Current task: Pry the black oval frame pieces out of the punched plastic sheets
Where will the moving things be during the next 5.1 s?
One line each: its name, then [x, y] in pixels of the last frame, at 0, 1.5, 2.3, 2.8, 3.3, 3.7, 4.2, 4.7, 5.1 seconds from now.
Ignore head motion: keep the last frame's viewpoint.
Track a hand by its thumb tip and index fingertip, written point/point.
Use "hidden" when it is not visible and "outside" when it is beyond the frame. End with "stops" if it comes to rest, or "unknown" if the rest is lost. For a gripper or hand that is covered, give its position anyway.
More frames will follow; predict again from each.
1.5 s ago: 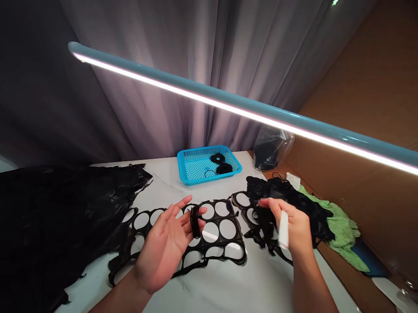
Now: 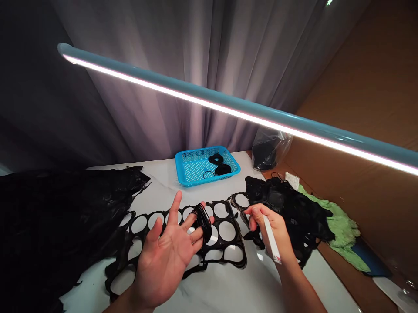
flat metal tweezers: [271, 238] [262, 237] [258, 236] [263, 242] [278, 235] [283, 238] [255, 245] [222, 254] [326, 194]
bunch of black oval rings: [204, 223] [215, 241] [218, 237] [196, 208] [198, 206] [209, 165] [209, 170] [208, 174] [208, 174]
black punched sheet with empty holes: [196, 243] [196, 243] [196, 243] [196, 243] [196, 243] [196, 243] [196, 243] [171, 240] [278, 238]
left hand: [156, 210]/[180, 193] outside/[243, 260] outside/[250, 262] [160, 191]/[185, 181] [208, 205]/[213, 185] [216, 166]/[214, 162] unknown
right hand: [251, 207]/[244, 215] [241, 220]/[216, 227] [236, 220]/[213, 225] [233, 222]/[222, 227] [247, 211]/[243, 231] [250, 210]/[244, 229] [230, 221]/[234, 233] [215, 238]/[222, 241] [315, 176]/[325, 187]

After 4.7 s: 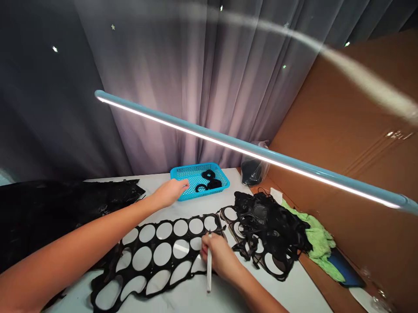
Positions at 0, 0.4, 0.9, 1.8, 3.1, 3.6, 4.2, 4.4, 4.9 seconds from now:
flat metal tweezers: [209, 265] [298, 206] [249, 218] [114, 249] [236, 240] [248, 219] [231, 223] [232, 222] [228, 234]
black punched sheet with empty holes: [162, 248] [254, 244] [254, 244] hidden hidden hidden hidden hidden hidden
black molded sheet with film-covered ovals: hidden [96, 215] [88, 230] [84, 245] [168, 280] [166, 268] stops
left hand: [187, 190]/[185, 188] [94, 200]/[98, 199] [92, 217]/[92, 210] [92, 233]/[108, 216] [140, 237]/[139, 241] [216, 271]/[218, 244] stops
right hand: [204, 250]/[210, 252] [289, 190]/[297, 201] unknown

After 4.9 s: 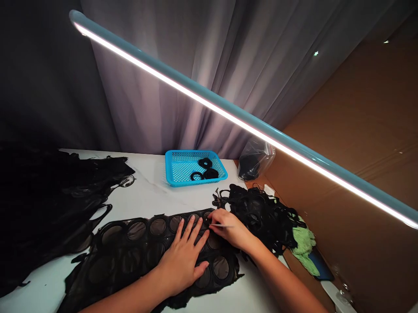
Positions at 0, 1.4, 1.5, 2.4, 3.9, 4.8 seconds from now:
flat metal tweezers: [222, 226] [223, 252] [225, 260] [243, 268] [216, 262] [266, 237]
left hand: [206, 263]/[210, 231] [202, 280]/[217, 256] [203, 279]/[217, 256] [201, 307]/[225, 288] [198, 240]/[206, 221] [218, 283]/[237, 276]
right hand: [209, 226]/[212, 229] [217, 248]/[217, 253] [223, 239]/[222, 243] [227, 277]/[232, 282] [211, 235]/[203, 224] [251, 215]/[236, 213]

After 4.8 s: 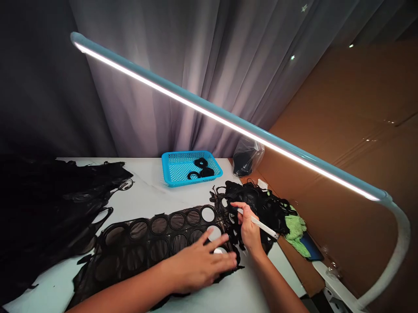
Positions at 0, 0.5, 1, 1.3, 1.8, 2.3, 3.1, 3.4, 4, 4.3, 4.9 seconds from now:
flat metal tweezers: [260, 225] [218, 215] [207, 213] [205, 231] [193, 218] [191, 217] [190, 217] [189, 231] [172, 222] [172, 222] [169, 215]
left hand: [219, 270]/[236, 262] [186, 254]/[196, 241] unknown
right hand: [245, 206]/[232, 206] [201, 215]/[205, 219] [196, 223]/[201, 224] [199, 218]/[201, 220] [181, 227]/[180, 230] [177, 229]/[180, 230] [178, 229]/[182, 230] [185, 218]/[185, 222] [159, 237]/[163, 238] [159, 236]/[163, 237] [161, 213]/[158, 216]

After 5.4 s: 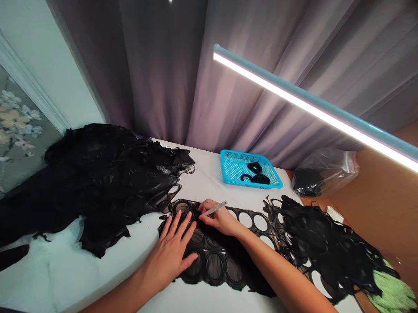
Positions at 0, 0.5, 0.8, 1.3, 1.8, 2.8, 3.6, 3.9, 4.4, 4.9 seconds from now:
flat metal tweezers: [213, 209] [212, 220] [206, 203] [196, 205] [188, 219] [255, 204] outside [376, 219] [354, 216] [222, 206]
black molded sheet with film-covered ovals: [216, 245] [216, 245] [216, 245] [216, 245] [216, 245] [222, 248] [231, 244] [234, 246] [234, 248] [227, 250]
wad of black film scraps: [206, 201] [197, 202] [191, 204] hidden hidden [222, 204] [312, 203] [334, 223] hidden hidden
left hand: [194, 250]/[198, 224] [195, 250]/[198, 222] [189, 250]/[187, 225] [184, 251]/[186, 228] [183, 251]/[186, 230] [185, 210]/[187, 210] [192, 215]/[194, 222] [192, 212]/[192, 212] [168, 236]/[165, 238] [186, 230]/[184, 235]
right hand: [201, 217]/[205, 220] [205, 206]/[205, 210] [198, 200]/[196, 202] [183, 216]/[189, 218] [182, 219]/[183, 224] [234, 200]/[236, 208] [345, 195]/[327, 198] [345, 216]/[336, 217] [334, 213]/[329, 218] [213, 198]/[206, 208]

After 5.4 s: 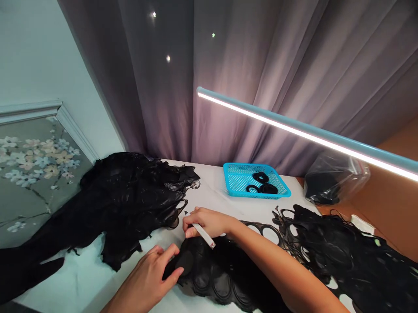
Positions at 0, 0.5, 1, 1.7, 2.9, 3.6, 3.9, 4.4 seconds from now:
flat metal tweezers: [204, 235] [193, 217] [329, 233] [285, 255] [317, 263] [302, 296] outside [281, 280]
black molded sheet with film-covered ovals: [229, 263] [219, 263] [224, 250] stops
left hand: [176, 266]/[176, 259] [140, 299]/[141, 286] unknown
right hand: [184, 239]/[190, 238] [182, 221]/[183, 210] [295, 215]/[283, 218] [268, 258]/[272, 261] [292, 255]/[289, 259] [276, 296]/[285, 308] [276, 305]/[275, 311] [263, 278]/[262, 283]

